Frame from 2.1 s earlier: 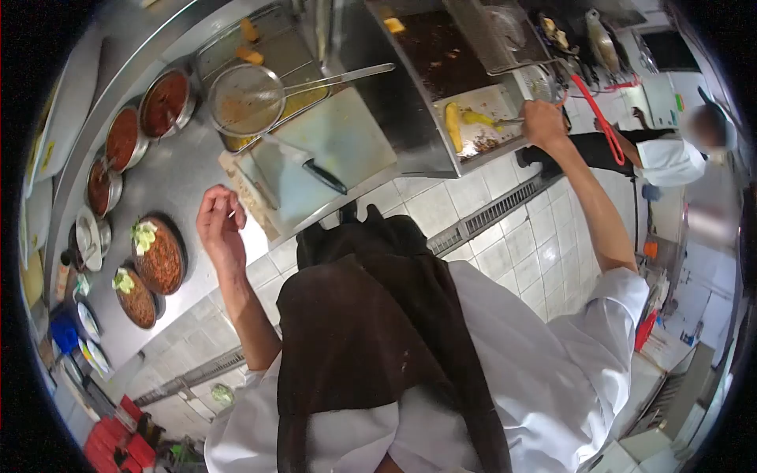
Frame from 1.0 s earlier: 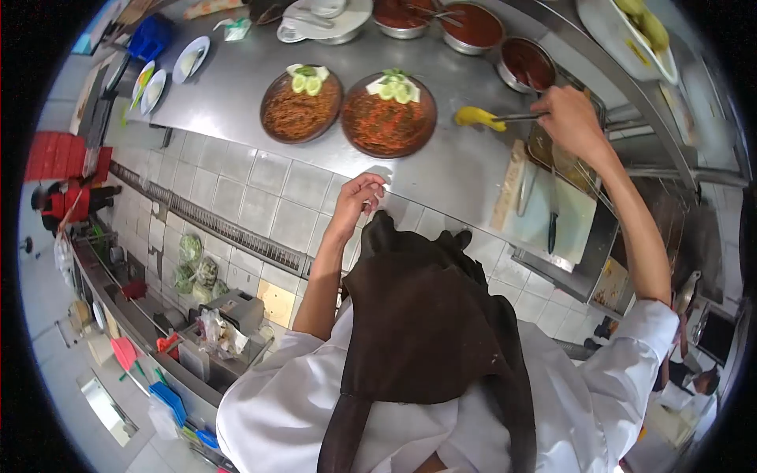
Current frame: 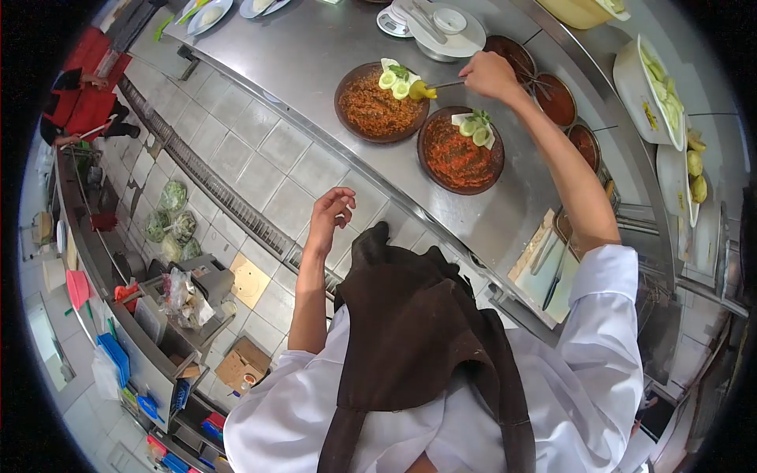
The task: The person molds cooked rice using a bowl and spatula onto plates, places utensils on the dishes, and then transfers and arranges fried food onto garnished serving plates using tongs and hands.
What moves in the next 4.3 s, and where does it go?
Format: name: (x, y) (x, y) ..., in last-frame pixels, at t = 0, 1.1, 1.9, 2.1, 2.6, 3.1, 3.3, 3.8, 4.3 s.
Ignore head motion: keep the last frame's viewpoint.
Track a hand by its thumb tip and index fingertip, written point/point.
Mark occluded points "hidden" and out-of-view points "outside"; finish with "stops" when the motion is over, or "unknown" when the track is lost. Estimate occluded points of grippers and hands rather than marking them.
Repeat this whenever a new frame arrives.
metal tongs: (450, 84) (433, 92) (395, 112) (399, 106) (463, 93) (570, 337) (574, 359) (582, 337) (584, 338)
long yellow fried eggplant slice: (421, 91) (397, 114) (391, 117) (401, 118) stops
left hand: (346, 198)/(353, 195) (321, 211)/(327, 209) (331, 203)/(337, 199) (327, 206)/(333, 202) (358, 184)/(365, 181) (512, 154)/(511, 152) (561, 203)/(559, 200) (589, 252)/(587, 250) (594, 260)/(591, 259)
right hand: (473, 79)/(469, 79) (465, 82)/(442, 78) (411, 95)/(408, 96) (415, 90)/(406, 92) (483, 114)/(479, 100) (559, 343)/(560, 342) (568, 366)/(567, 368) (582, 344)/(579, 345) (581, 344)/(579, 346)

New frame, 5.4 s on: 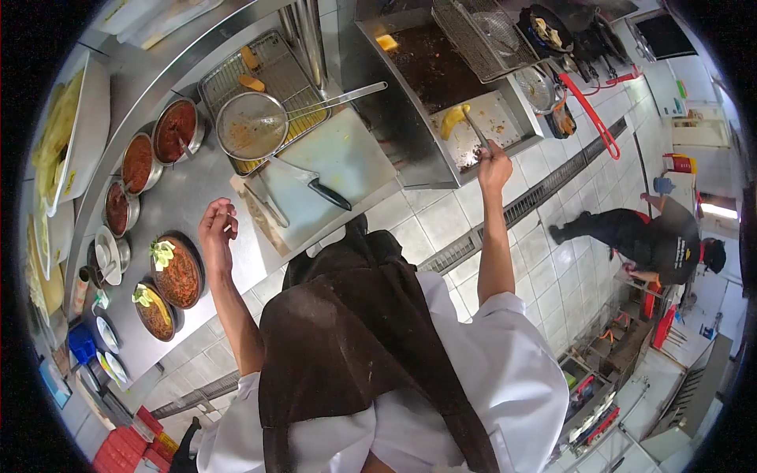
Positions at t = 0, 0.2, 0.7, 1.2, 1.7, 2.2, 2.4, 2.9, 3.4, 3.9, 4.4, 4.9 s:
metal tongs: (477, 130) (480, 124) (231, 151) (143, 262) (161, 289) (160, 265) (155, 262) (172, 282) (176, 274) (158, 285) (163, 253) (146, 265)
long yellow fried eggplant slice: (453, 118) (456, 106) (216, 164) (162, 268) (181, 289) (187, 278) (182, 272) (183, 277) (189, 270) stops
left hand: (223, 206)/(228, 201) (221, 207)/(227, 203) (190, 297)/(190, 290) (202, 376)/(201, 371) (211, 388)/(210, 384) (197, 383)/(196, 378) (197, 385)/(196, 380) (197, 389)/(195, 385) (194, 387)/(192, 383) (176, 374)/(175, 367) (159, 348)/(155, 341) (177, 342)/(174, 330)
right hand: (485, 151)/(490, 142) (490, 145)/(492, 133) (257, 137)/(241, 128) (136, 244)/(132, 251) (149, 280)/(154, 288) (152, 254)/(154, 254) (149, 253)/(150, 251) (159, 270)/(161, 273) (166, 263)/(166, 268) (157, 272)/(151, 274) (174, 255)/(177, 254) (154, 259)/(159, 267)

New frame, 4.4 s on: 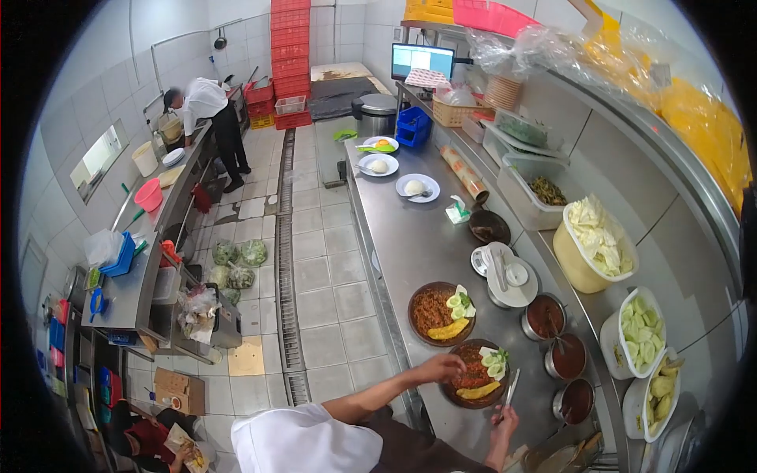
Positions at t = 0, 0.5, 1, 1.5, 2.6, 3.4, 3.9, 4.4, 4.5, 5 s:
metal tongs: (511, 389) (517, 378) (521, 448) outside (577, 459) (524, 417) (562, 437) (589, 449) (565, 435) (432, 313)
golden-brown fried stick: (578, 451) (578, 451) (578, 451) (578, 451) (579, 435) (473, 371) stops
golden-brown fried stick: (593, 440) (593, 440) (593, 440) (593, 440) (593, 440) (593, 440) (592, 439) (590, 439) (568, 420) (441, 297)
left hand: (457, 374)/(464, 371) (475, 430)/(483, 429) outside outside (294, 469)/(292, 468) (343, 371)/(344, 372) (348, 377)/(347, 378) (347, 356)/(348, 354) (357, 332)/(361, 327) (427, 298)/(442, 292)
right hand: (507, 405)/(504, 403) (519, 392)/(511, 394) (515, 462)/(512, 459) outside (568, 466)/(574, 463) (516, 428)/(520, 434) (586, 451)/(589, 451) (580, 457)/(582, 461) (556, 449)/(560, 449) (424, 322)/(429, 325)

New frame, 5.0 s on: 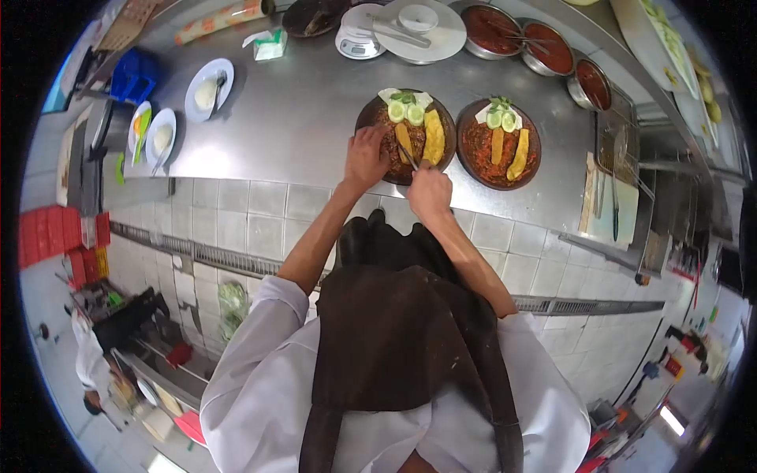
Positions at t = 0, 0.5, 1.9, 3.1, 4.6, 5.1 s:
metal tongs: (410, 158) (408, 167) (632, 218) (584, 175) (575, 174) (579, 166)
long-handled round mesh strainer: (620, 144) (620, 144) (620, 144) (658, 206) (664, 206) (657, 213)
yellow fried rectangular slab: (651, 169) (651, 169) (651, 169) (651, 169) (660, 199) (662, 202)
left hand: (383, 152)/(387, 129) (384, 158)/(388, 134) (626, 218)/(624, 219) (583, 187)/(580, 193) (572, 183)/(575, 191) (577, 175)/(578, 181)
right hand: (419, 177)/(425, 172) (408, 188)/(416, 180) (635, 239)/(637, 229) (664, 275)/(664, 274) (656, 243)/(655, 246) (656, 251)/(654, 249)

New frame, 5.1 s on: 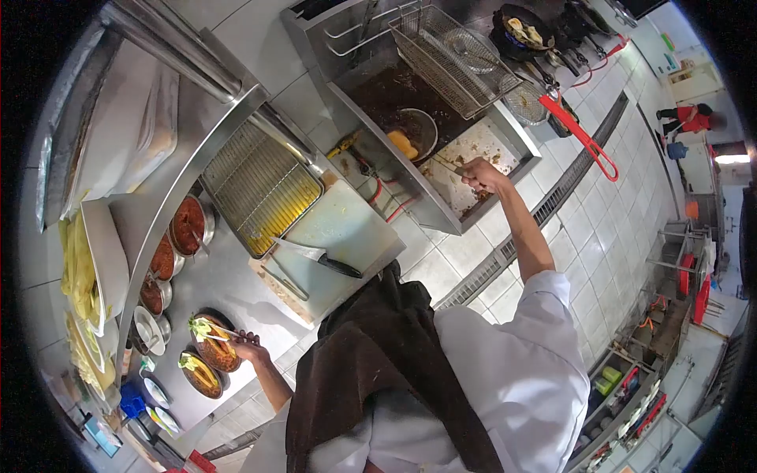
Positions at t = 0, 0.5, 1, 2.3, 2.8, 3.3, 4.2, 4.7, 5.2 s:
metal tongs: (220, 333) (227, 331) (248, 339) (240, 334) (236, 351) (241, 344) (240, 283) (226, 287) (228, 324)
long-handled round mesh strainer: (410, 135) (420, 125) (419, 131) (246, 256) (207, 219) (228, 174) (213, 175) stops
yellow fried rectangular slab: (400, 115) (399, 120) (401, 123) (260, 220) stops
yellow fried rectangular slab: (402, 144) (407, 128) (411, 128) (260, 237) (235, 221) stops
left hand: (226, 340)/(236, 333) (231, 338)/(242, 330) (257, 347)/(268, 337) (246, 347)/(258, 338) (242, 362)/(254, 354) (247, 357)/(259, 351) (261, 290)/(260, 285) (314, 363)/(313, 356) (352, 378)/(352, 371)
right hand: (465, 173)/(461, 174) (463, 186)/(462, 184) (463, 193)/(458, 187) (347, 283)/(340, 283) (302, 258)/(298, 243) (300, 219)/(297, 210) (263, 310)/(255, 300) (245, 294)/(249, 292) (243, 325)/(249, 325)

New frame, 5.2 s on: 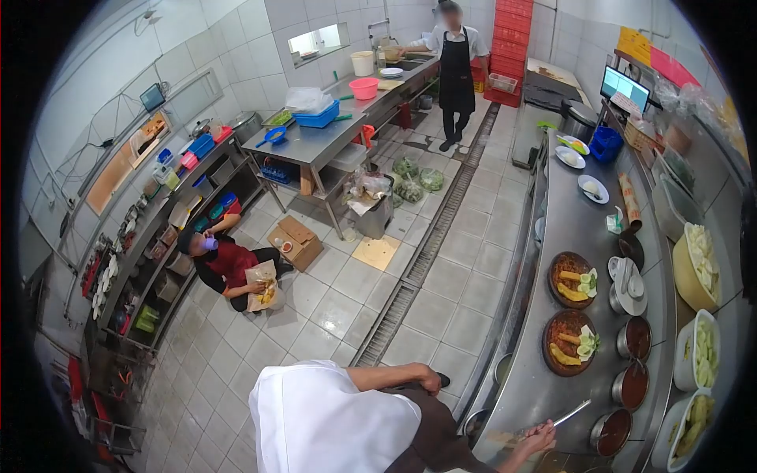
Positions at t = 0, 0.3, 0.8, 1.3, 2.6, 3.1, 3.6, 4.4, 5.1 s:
metal tongs: (568, 415) (569, 415) (569, 419) (570, 436) outside outside outside (583, 393) (591, 357)
yellow fried rectangular slab: outside outside outside outside outside outside outside (590, 371) (580, 342)
left hand: (432, 398)/(433, 396) (430, 393)/(432, 395) (429, 393)/(432, 396) (432, 395)/(429, 393) (452, 387)/(452, 384) (439, 385)/(442, 380) (432, 369)/(430, 366) (428, 329)/(425, 332) (484, 301)/(488, 301)
right hand: (554, 423)/(548, 422) (554, 423)/(549, 421) (552, 426)/(549, 425) (539, 443)/(542, 441) outside outside outside (576, 412)/(574, 407) (597, 372)/(594, 376)

